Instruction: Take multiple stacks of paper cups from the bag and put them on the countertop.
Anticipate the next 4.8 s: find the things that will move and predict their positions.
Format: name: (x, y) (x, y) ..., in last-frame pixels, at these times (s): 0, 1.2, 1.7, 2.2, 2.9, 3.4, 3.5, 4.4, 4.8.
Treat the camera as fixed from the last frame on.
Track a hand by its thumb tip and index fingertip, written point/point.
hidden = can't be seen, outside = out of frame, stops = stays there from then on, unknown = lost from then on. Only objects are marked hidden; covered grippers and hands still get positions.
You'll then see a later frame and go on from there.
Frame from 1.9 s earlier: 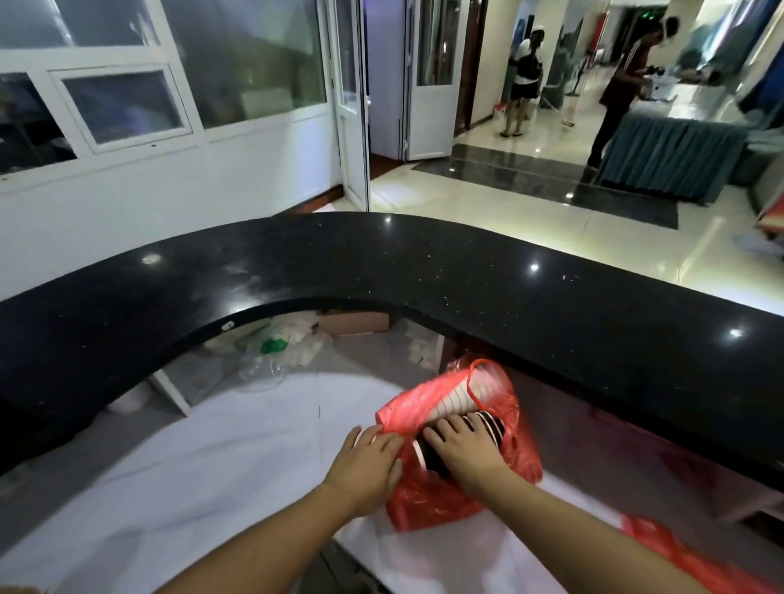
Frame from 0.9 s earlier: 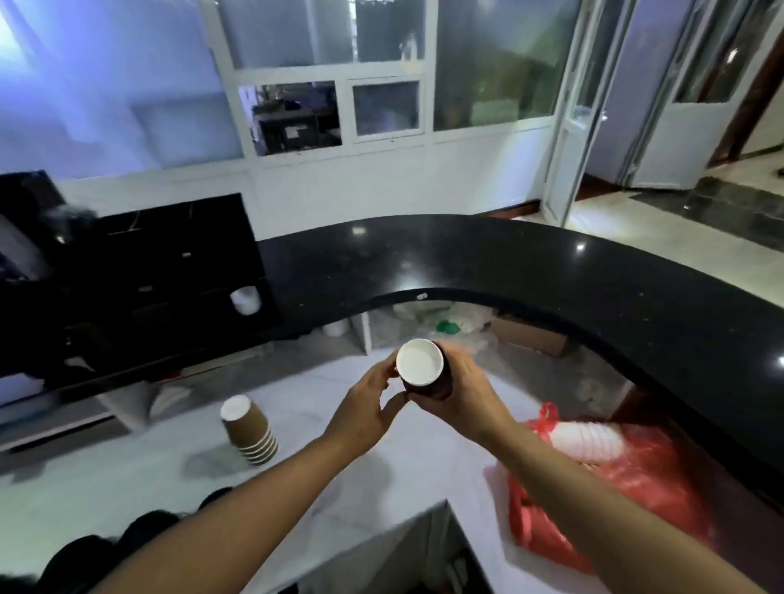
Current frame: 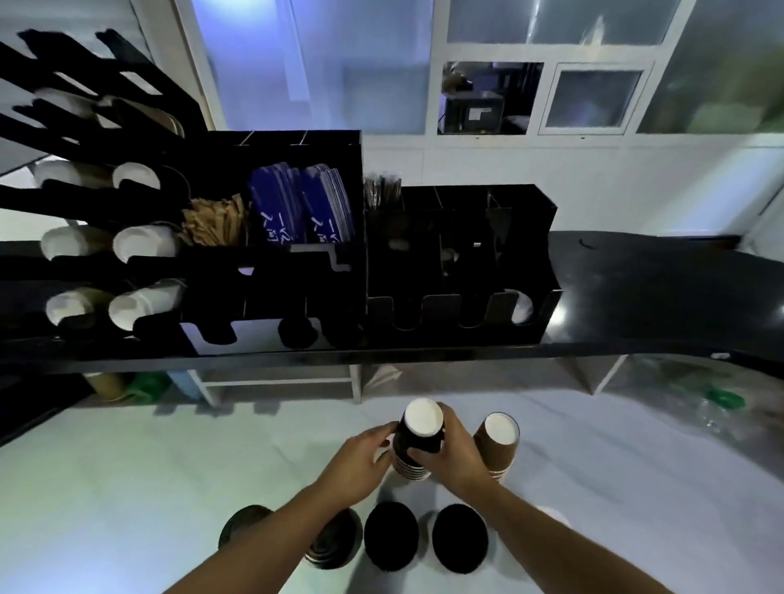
stack of white paper cups: outside outside outside outside outside outside outside (528, 545) (324, 499)
left hand: (390, 454)/(401, 422) (747, 588)/(720, 579) outside outside outside outside outside (534, 583)/(461, 526) (342, 537)/(291, 488)
right hand: (409, 456)/(426, 411) outside outside outside outside outside outside outside/(569, 515) (360, 564)/(364, 495)

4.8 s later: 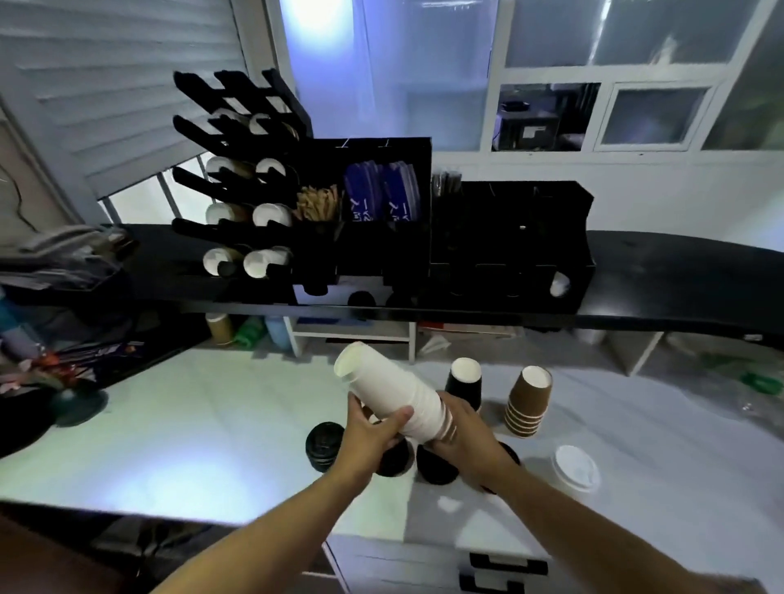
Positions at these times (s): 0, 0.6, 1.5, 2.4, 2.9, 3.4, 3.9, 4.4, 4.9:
stack of white paper cups: (394, 393) (401, 368) (400, 367) (400, 367) hidden hidden hidden hidden hidden
left hand: (410, 411)/(372, 382) (409, 379)/(389, 343) (391, 405)/(388, 405) (768, 571)/(738, 563) outside outside outside outside outside
right hand: (419, 440)/(424, 396) (416, 399)/(416, 373) (429, 415)/(430, 401) outside outside outside outside outside outside

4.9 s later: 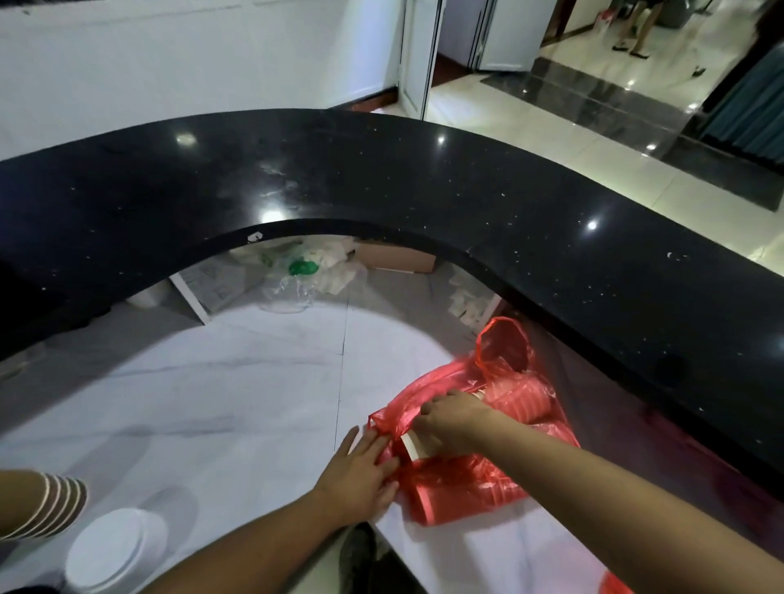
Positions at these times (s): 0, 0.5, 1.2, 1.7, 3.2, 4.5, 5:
stack of tan paper cups: (441, 429) (447, 405) (457, 386) (435, 385) (339, 399) hidden outside
left hand: (390, 495)/(389, 476) (390, 456)/(393, 450) (420, 394)/(414, 367) (389, 393)/(383, 366) (263, 429)/(261, 397) unknown
right hand: (434, 443)/(420, 423) (445, 434)/(427, 386) (492, 415)/(484, 355) (499, 394)/(495, 359) (393, 419)/(379, 357) outside outside

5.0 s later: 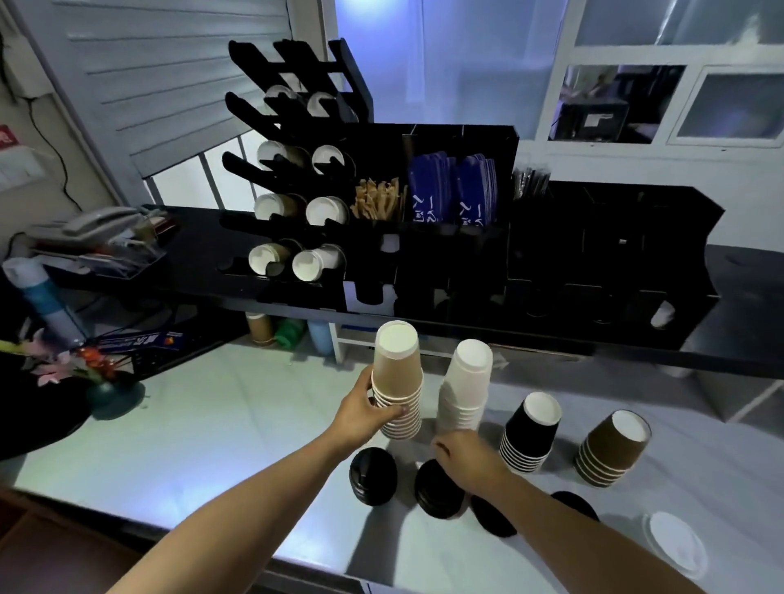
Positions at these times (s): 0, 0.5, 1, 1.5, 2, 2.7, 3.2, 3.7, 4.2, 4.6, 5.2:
left hand: (408, 411)/(387, 368) (412, 412)/(395, 372) (388, 453)/(389, 447) (537, 524)/(528, 518) outside outside outside outside outside outside outside
right hand: (436, 447)/(444, 463) (441, 443)/(443, 453) (449, 463)/(452, 453) (619, 566)/(619, 565) outside outside outside outside outside outside unknown

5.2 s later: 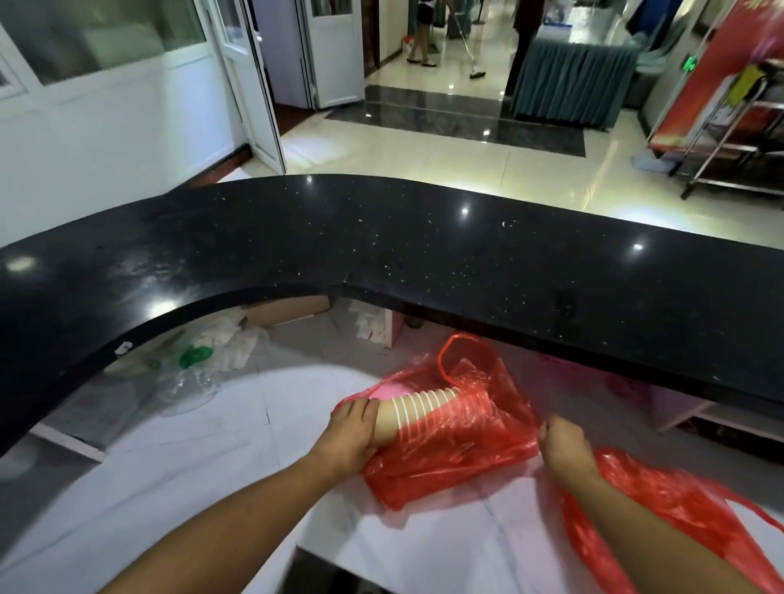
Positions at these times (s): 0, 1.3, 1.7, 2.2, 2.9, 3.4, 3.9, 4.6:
red plastic bag: (447, 435) (432, 420) (434, 429) (426, 439) (419, 426) (411, 390) stops
stack of tan paper cups: (416, 414) (354, 427) (363, 430) (363, 432) (352, 407) (294, 440) outside hidden
left hand: (375, 449)/(376, 404) (299, 475)/(311, 422) (308, 484)/(318, 428) (331, 476)/(330, 429) (306, 451)/(307, 401) (256, 489)/(251, 434) outside unknown
right hand: (545, 435)/(545, 438) (393, 432)/(379, 383) (435, 407)/(448, 375) (435, 423)/(431, 398) (430, 398)/(423, 367) (323, 449)/(306, 395) outside unknown

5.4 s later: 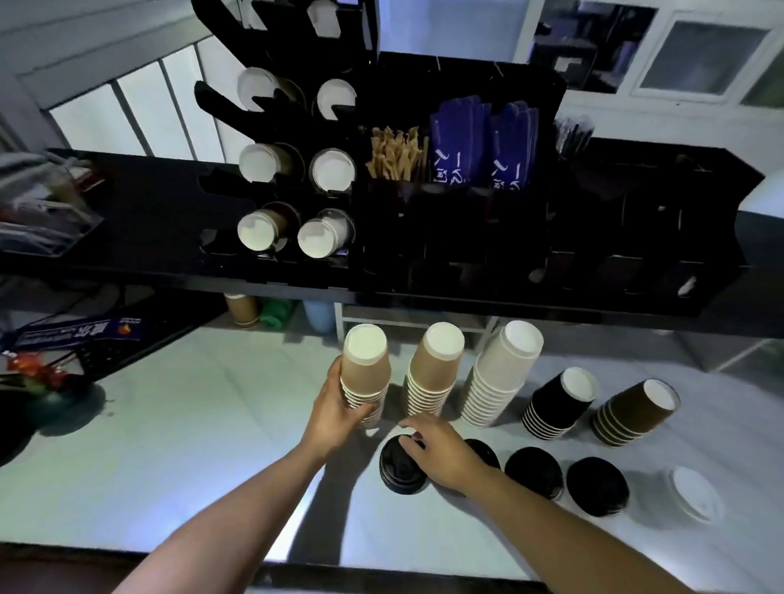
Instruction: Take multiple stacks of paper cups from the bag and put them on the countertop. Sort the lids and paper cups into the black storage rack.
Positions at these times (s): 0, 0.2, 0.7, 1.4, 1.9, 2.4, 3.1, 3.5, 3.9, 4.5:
stack of white lids: (690, 497) (690, 497) (690, 497) (690, 497) (688, 499) (706, 494) outside outside (768, 224) (707, 241)
left hand: (373, 407)/(348, 357) (370, 406)/(345, 358) (399, 450)/(386, 435) (636, 506)/(613, 506) (684, 489)/(658, 483) (710, 482)/(670, 468) outside outside/(773, 235) (732, 216)/(717, 235) (690, 282)/(683, 262)
right hand: (401, 437)/(399, 422) (408, 439)/(406, 426) (452, 454)/(445, 436) (728, 519)/(717, 495) (704, 494)/(696, 489) (729, 487)/(718, 483) outside (778, 289)/outside (750, 265)/(773, 212) (706, 282)/(713, 234)

